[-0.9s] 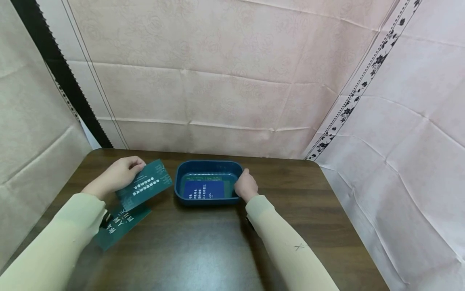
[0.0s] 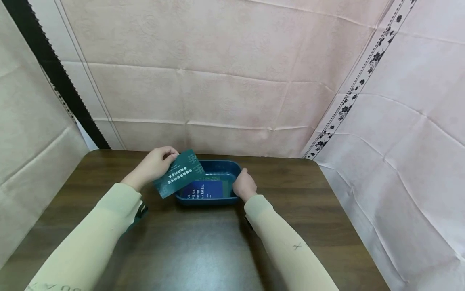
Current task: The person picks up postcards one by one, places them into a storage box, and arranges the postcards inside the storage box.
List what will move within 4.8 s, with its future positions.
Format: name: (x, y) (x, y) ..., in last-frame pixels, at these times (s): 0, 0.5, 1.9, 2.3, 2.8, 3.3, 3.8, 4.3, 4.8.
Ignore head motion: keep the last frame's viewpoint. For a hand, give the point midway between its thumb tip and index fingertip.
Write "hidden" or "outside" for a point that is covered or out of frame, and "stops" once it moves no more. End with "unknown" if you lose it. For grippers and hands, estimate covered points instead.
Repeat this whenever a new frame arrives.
green patterned postcard with two lines of small white text: (179, 174) (196, 164) (202, 186) stops
left hand: (176, 155) (192, 148) (204, 175) (201, 177) (202, 182) (201, 188) (200, 190) (202, 187) (192, 176)

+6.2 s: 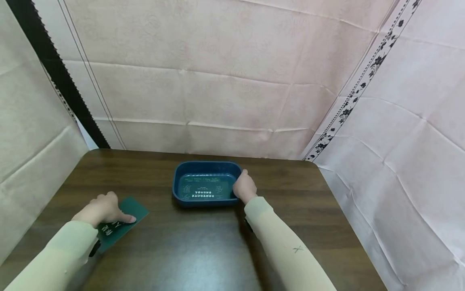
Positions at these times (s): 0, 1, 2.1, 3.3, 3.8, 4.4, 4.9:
green postcard with large white characters: (118, 225) (119, 223) (118, 222) (120, 224) (123, 221) (132, 211) (147, 191)
left hand: (121, 211) (119, 216) (118, 216) (125, 209) (126, 205) (135, 193) (148, 174)

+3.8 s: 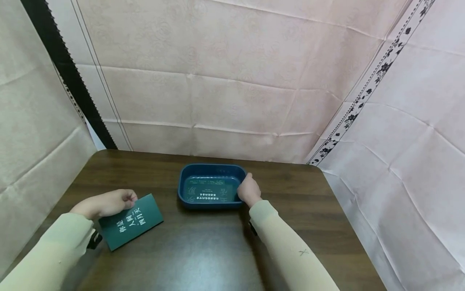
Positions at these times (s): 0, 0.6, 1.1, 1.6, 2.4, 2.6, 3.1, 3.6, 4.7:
green postcard with large white characters: (131, 221) (139, 212) (154, 193) (177, 174) (204, 174) (206, 179) (207, 188) stops
left hand: (133, 205) (142, 194) (155, 176) (171, 159) (201, 163) (204, 170) (205, 180) (203, 182) (201, 186)

